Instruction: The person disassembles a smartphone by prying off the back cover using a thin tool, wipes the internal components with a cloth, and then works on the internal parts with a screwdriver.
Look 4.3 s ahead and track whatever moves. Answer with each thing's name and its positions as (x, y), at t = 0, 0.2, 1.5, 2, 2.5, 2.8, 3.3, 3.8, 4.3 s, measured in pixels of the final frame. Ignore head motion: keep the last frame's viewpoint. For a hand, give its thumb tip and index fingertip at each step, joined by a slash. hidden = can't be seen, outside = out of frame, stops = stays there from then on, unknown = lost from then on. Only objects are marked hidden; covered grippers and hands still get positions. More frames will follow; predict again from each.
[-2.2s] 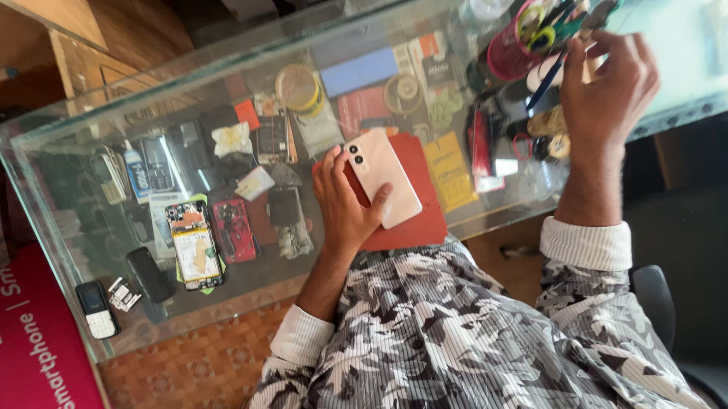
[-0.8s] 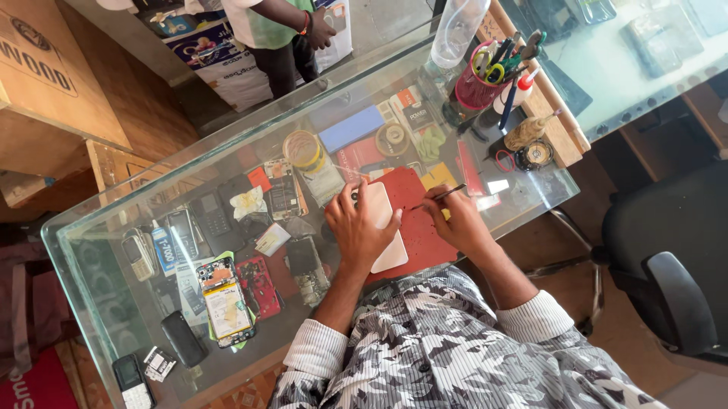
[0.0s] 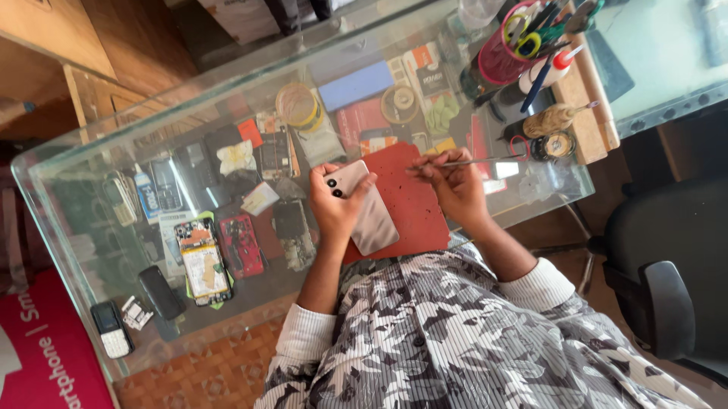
pink smartphone body: (364, 209) (366, 207) (380, 193) stops
thin metal pry tool: (466, 162) (468, 163) (441, 173) (456, 143) (454, 174) (442, 179) (440, 165) (455, 130) (454, 159)
left hand: (372, 176)/(337, 169) (363, 176)/(346, 168) (374, 174)/(367, 168) (374, 174)/(367, 170) (369, 169)/(365, 162) (370, 167)/(366, 162) (372, 170)/(367, 163) (374, 172)/(370, 166) (374, 171)/(371, 166)
right hand: (429, 171)/(438, 163) (426, 173)/(435, 163) (409, 164)/(418, 161) (416, 153)/(428, 146) (410, 164)/(418, 161) (407, 164)/(414, 163) (405, 158)/(413, 157) (406, 147)/(417, 143) (412, 158)/(421, 154)

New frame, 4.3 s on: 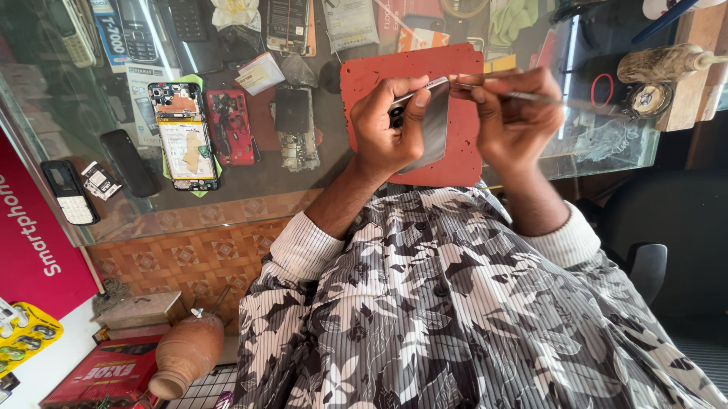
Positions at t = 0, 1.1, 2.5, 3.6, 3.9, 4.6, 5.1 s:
pink smartphone body: (424, 125) (423, 121) (421, 106) (403, 96) (415, 100) (408, 97) (406, 98)
thin metal pry tool: (535, 99) (540, 37) (533, 69) (503, 90) (514, 93) (511, 117) (511, 137)
left hand: (423, 91)/(421, 83) (428, 77)/(427, 71) (441, 65)/(420, 43) (405, 81)/(399, 39) (415, 79)/(404, 38) (403, 98)/(385, 33) (402, 93)/(378, 32)
right hand: (478, 84)/(493, 82) (483, 61)/(499, 58) (461, 74)/(474, 71) (429, 91)/(441, 82) (436, 90)/(449, 85) (443, 116)/(452, 111) (446, 135)/(457, 131)

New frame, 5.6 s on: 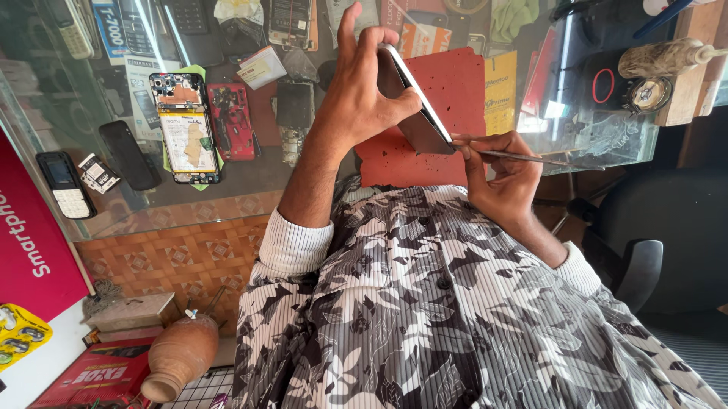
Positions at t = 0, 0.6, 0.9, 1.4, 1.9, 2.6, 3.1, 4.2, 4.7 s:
pink smartphone body: (417, 100) (409, 86) (410, 80) (416, 73) (414, 71) (419, 63) (415, 72) (445, 55) (457, 38)
phone back cover: hidden hidden (408, 86) (414, 80) (412, 78) (416, 71) (411, 81) (446, 79) (459, 64)
thin metal pry tool: (514, 156) (529, 132) (538, 108) (552, 109) (552, 110) (539, 105) (532, 119) (586, 89) (601, 86)
left hand: (410, 96)/(391, 36) (388, 79)/(368, 38) (456, 114)/(460, 93) (480, 96)/(459, 82) (481, 94)/(464, 76) (479, 96)/(467, 79) (452, 98)/(456, 93) (486, 93)/(446, 62) (486, 55)/(461, 37)
right hand: (466, 151)/(477, 147) (476, 115)/(486, 115) (483, 104)/(494, 100) (483, 97)/(495, 93) (484, 95)/(499, 96) (496, 94)/(506, 95) (493, 110)/(501, 106) (526, 74)/(540, 71) (547, 66)/(560, 63)

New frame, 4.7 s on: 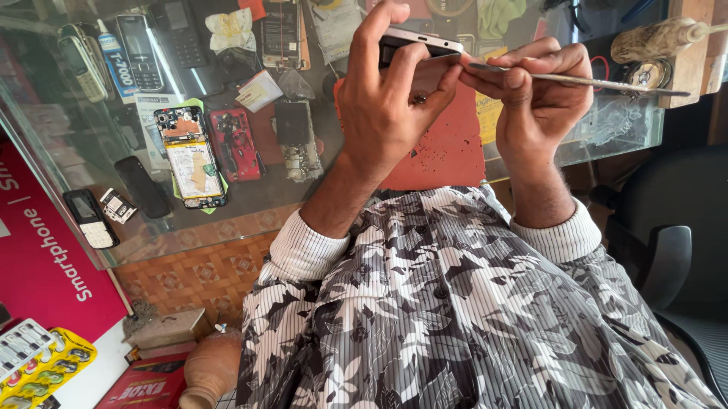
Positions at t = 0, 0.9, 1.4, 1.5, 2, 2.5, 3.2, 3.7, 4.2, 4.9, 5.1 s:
pink smartphone body: (420, 49) (444, 45) (445, 42) (446, 44) (444, 60) (421, 52) (431, 81) stops
phone back cover: (425, 74) (446, 66) (448, 68) (449, 69) (441, 85) (431, 78) (440, 107) (439, 111) (438, 110) (435, 112) (430, 112)
thin metal pry tool: (574, 81) (577, 71) (539, 72) (536, 73) (521, 93) (530, 84) (518, 81) (522, 80) (523, 76) (512, 79) (509, 79)
left hand: (453, 62)/(421, 49) (460, 69)/(456, 57) (462, 80)/(439, 68) (461, 82)/(438, 70) (459, 99)/(444, 83) (425, 84)/(425, 66) (422, 112)/(434, 98) (424, 112)/(430, 102) (423, 121)/(428, 109) (420, 128)/(422, 117) (413, 130)/(417, 121)
right hand: (515, 66)/(531, 60) (512, 62)/(529, 56) (494, 72)/(507, 65) (490, 75)/(503, 68) (474, 97)/(482, 93) (491, 81)/(497, 74) (480, 83)/(492, 77) (474, 85)/(489, 78) (469, 85)/(484, 77) (460, 84)/(473, 80) (457, 85)/(470, 80)

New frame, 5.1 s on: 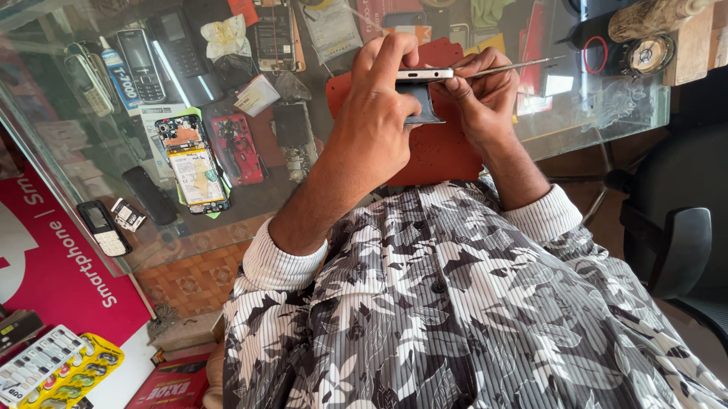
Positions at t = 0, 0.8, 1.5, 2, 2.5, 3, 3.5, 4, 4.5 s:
pink smartphone body: (422, 77) (403, 62) (408, 76) (404, 31) (374, 40) (379, 54) (381, 54) (386, 59) (432, 143)
phone back cover: (421, 107) (407, 92) (412, 95) (399, 77) (390, 71) (388, 79) (396, 82) (400, 94) (428, 170)
thin metal pry tool: (503, 68) (493, 60) (505, 51) (518, 75) (458, 56) (445, 59) (431, 60) (478, 69) (527, 105)
left hand: (405, 126)/(408, 117) (387, 101)/(394, 89) (402, 106)/(396, 100) (413, 91)/(404, 61) (385, 74)/(384, 70) (402, 84)/(392, 77) (403, 86)/(399, 79) (404, 101)/(403, 85) (422, 191)/(423, 153)
right hand: (449, 78)/(463, 73) (442, 69)/(455, 67) (441, 68)/(452, 62) (479, 74)/(485, 72) (426, 96)/(433, 74) (422, 104)/(429, 87) (422, 99)/(437, 93) (466, 70)/(459, 67) (530, 100)/(512, 108)

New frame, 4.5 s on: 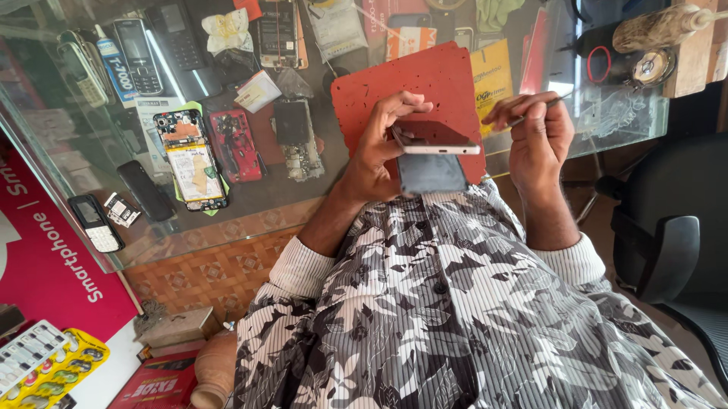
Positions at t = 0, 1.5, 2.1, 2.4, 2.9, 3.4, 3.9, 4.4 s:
pink smartphone body: (438, 145) (421, 110) (409, 102) (389, 77) (359, 59) (309, 59) (304, 62) (246, 66)
phone back cover: (432, 173) (451, 171) (447, 170) (449, 169) (443, 163) (508, 31) (491, 16) (415, 119)
thin metal pry tool: (532, 111) (468, 90) (464, 92) (466, 90) (463, 87) outside outside hidden
left hand: (427, 193)/(428, 155) (422, 177)/(436, 113) (395, 133)/(430, 106) (393, 106)/(406, 83) (373, 88)/(361, 54) (334, 88)/(310, 50) (326, 86)/(264, 50) (294, 97)/(207, 110)
right hand: (535, 106)/(516, 113) (457, 133)/(459, 141) (454, 138)/(472, 145) (453, 137)/(475, 144) (452, 134)/(472, 140) (532, 23)/(542, 29) outside/(529, 5) (464, 42)/(440, 83)

